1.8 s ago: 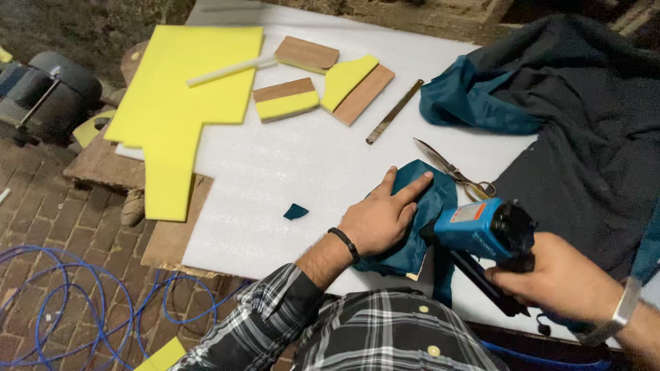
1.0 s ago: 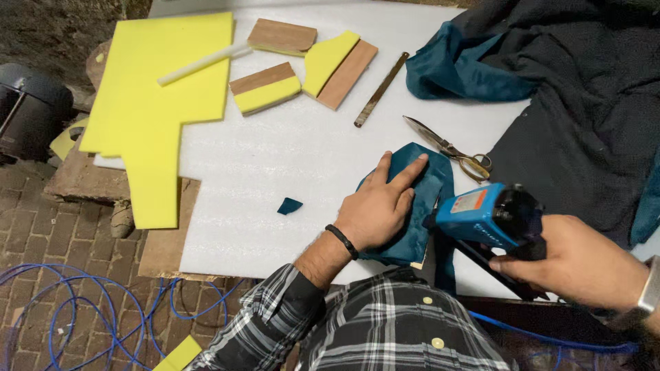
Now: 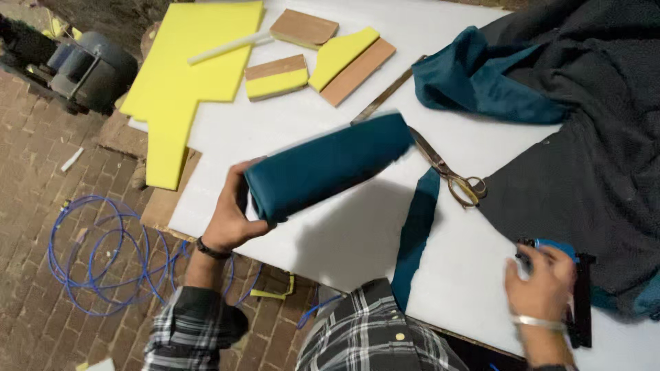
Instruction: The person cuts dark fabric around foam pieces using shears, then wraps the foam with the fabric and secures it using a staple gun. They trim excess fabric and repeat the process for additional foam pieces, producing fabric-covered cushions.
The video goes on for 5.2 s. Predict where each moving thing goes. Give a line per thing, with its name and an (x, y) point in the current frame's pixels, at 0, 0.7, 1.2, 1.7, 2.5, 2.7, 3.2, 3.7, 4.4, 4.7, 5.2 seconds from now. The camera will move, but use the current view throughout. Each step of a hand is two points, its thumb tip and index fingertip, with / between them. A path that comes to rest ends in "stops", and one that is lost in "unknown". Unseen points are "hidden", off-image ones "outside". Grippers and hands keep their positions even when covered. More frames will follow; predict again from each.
blue pneumatic staple gun: (557, 273) (644, 281) stops
teal rectangular cushion: (328, 167) (288, 195) (244, 156) stops
brass-handled shears: (447, 172) (447, 172) (447, 172) (448, 174) (452, 246) (494, 270) (585, 275) (545, 251) (529, 222) (506, 259) (486, 114)
large teal and dark grey fabric sheet: (567, 134) (567, 134) (567, 134) (567, 134) (567, 134) (567, 134) outside outside (589, 152) (576, 132) (535, 145)
left hand: (272, 216)/(259, 168) (258, 188)/(248, 165) (264, 162)/(250, 137) (319, 85)/(311, 63) (386, 226)/(389, 226) (368, 180)/(365, 174) (460, 85)/(445, 38) (354, 208)/(364, 207) (378, 75)/(379, 71) (392, 116)/(401, 88) (317, 202)/(307, 208)
right hand: (507, 263)/(523, 249) (334, 189)/(362, 162) (394, 188)/(404, 174) (442, 199)/(463, 185) (439, 262)/(450, 264) (472, 288)/(484, 292) (553, 288)/(578, 299) (519, 277)/(531, 275) (497, 244)/(511, 246) (482, 277)/(493, 289) (474, 139)/(484, 130)

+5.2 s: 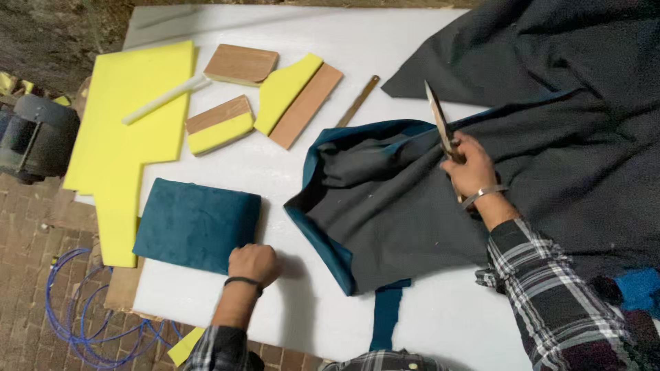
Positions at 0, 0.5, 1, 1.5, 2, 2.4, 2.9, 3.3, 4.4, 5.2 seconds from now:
brass-handled shears: (445, 139) (422, 130) (471, 179) (485, 213) (456, 217) (419, 238) (422, 239) (437, 271) (464, 344) (442, 334)
large teal and dark grey fabric sheet: (505, 160) (511, 155) (499, 164) (483, 162) stops
narrow teal fabric strip: (386, 314) (386, 314) (386, 314) (388, 318) hidden hidden hidden hidden (212, 331) (212, 331)
arched wooden panel with yellow foam: (297, 100) (297, 100) (297, 100) (297, 100) (297, 100) (297, 100) (300, 81) (369, 227) (350, 243) (351, 245)
left hand: (284, 255)/(276, 261) (313, 149)/(311, 134) (352, 230)/(345, 219) (386, 314)/(379, 284) (240, 317)/(240, 298) (296, 136)/(268, 146) (275, 105)/(265, 99) (314, 240)/(310, 227) (298, 255)/(293, 248) (297, 262)/(287, 252)
right hand: (441, 160)/(450, 149) (427, 155)/(436, 146) (466, 202)/(479, 197) (472, 232)/(487, 228) (443, 238)/(461, 237) (423, 266)/(438, 263) (427, 270)/(441, 274) (445, 277)/(438, 272) outside (440, 363)/outside

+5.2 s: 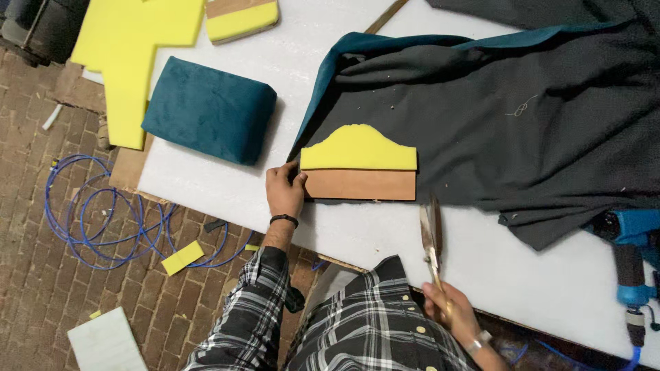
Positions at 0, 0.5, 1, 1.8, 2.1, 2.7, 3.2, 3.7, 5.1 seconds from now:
brass-handled shears: (433, 256) (436, 232) (437, 218) (468, 166) (459, 152) (434, 131) (401, 102) (371, 99) (470, 134)
left hand: (303, 174)/(294, 163) (304, 175)/(294, 164) (305, 176)/(297, 165) (303, 184)/(298, 170) (303, 188)/(300, 173) (306, 188)/(303, 172) (311, 186)/(303, 164) (313, 185)/(307, 165) (301, 166)/(295, 166)
right hand: (424, 282)/(423, 295) (423, 259)/(427, 275) (427, 242)/(431, 261) (480, 203)/(500, 210) (480, 184)/(489, 184) (457, 159)/(476, 160) (438, 115)/(452, 102) (403, 115)/(415, 95) (410, 192)/(426, 158)

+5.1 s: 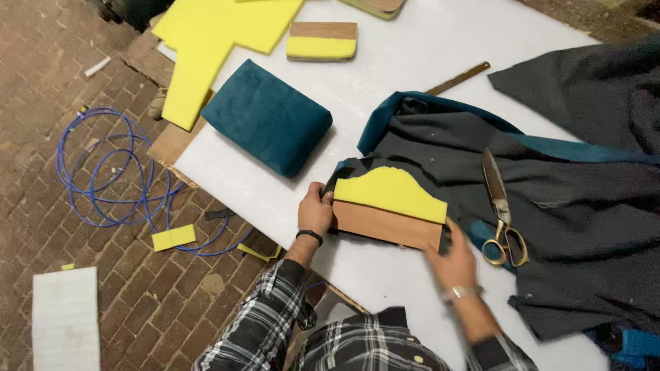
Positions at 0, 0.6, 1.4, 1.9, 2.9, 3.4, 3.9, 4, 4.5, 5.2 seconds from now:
arched wooden panel with yellow foam: (390, 207) (371, 241) (368, 254) (366, 263) (366, 263) (366, 263) (378, 245) (377, 245) (379, 246) (336, 74)
arched teal fabric piece: (390, 196) (268, 150) (393, 234) (387, 222) (386, 224) (389, 230) (390, 227) (390, 227) (390, 232) (350, 70)
left hand: (331, 191)/(325, 189) (259, 139)/(253, 133) (331, 249)/(333, 215) (314, 193)/(306, 186) (320, 208)/(320, 202) (318, 210)/(321, 203) (324, 214)/(327, 204) (323, 213)/(327, 205) (324, 219)/(318, 199) (273, 62)/(275, 34)
right hand: (427, 248)/(451, 220) (412, 239)/(420, 230) (439, 268)/(446, 262) (445, 242)/(452, 233) (445, 251)/(448, 250) (451, 254)/(457, 251) (432, 267)/(446, 257) (434, 268)/(447, 260) (429, 267)/(441, 264) (374, 125)/(394, 112)

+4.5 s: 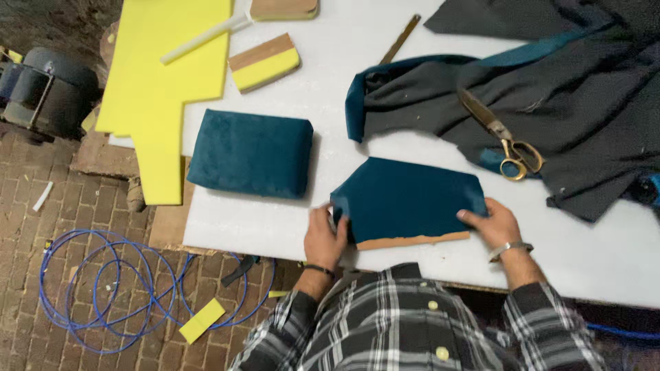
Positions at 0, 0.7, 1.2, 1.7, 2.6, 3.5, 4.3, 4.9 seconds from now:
blue pneumatic staple gun: (649, 190) (649, 190) (649, 190) (649, 190) (649, 190) (649, 190) (512, 253) (449, 250)
arched wooden panel with yellow foam: (410, 216) (294, 79) (271, 102) (282, 121) (428, 182) (449, 222) (438, 218) (438, 218)
arched teal fabric piece: (408, 202) (294, 69) (271, 99) (281, 117) (435, 164) (452, 205) (440, 200) (440, 200)
left hand: (347, 220)/(333, 205) (232, 100)/(221, 74) (227, 119)/(236, 108) (238, 130)/(242, 125) (355, 184)/(359, 179) (383, 231)/(384, 204) (464, 225)/(483, 201) (388, 227)/(410, 209)
right hand: (459, 214)/(467, 206) (350, 113)/(361, 94) (336, 138)/(342, 127) (351, 151)/(349, 147) (498, 208)/(502, 205) (582, 207)/(603, 204) (503, 279)/(508, 275) (436, 273)/(445, 278)

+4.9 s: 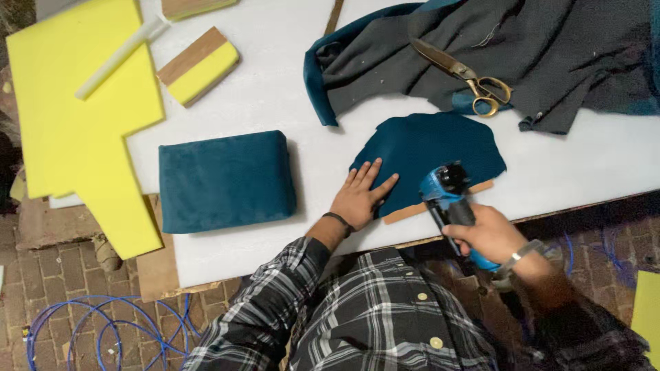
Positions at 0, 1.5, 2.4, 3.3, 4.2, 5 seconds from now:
blue pneumatic staple gun: (450, 204) (562, 150) (562, 150) (562, 150) (540, 145) (488, 129)
arched wooden panel with yellow foam: (433, 180) (421, 180) (414, 187) (399, 174) (413, 160) (393, 173)
arched teal fabric piece: (431, 160) (411, 167) (422, 231) (392, 187) (388, 186) (362, 201)
left hand: (382, 200)/(398, 175) (424, 207)/(411, 181) (343, 184)/(350, 175) (359, 136)/(380, 149) (392, 144)/(389, 122) (356, 158)/(351, 149)
right hand: (443, 230)/(452, 231) (402, 163)/(394, 123) (423, 236)/(403, 222) (397, 133)/(397, 156) (510, 152)/(517, 154) (465, 153)/(471, 139)

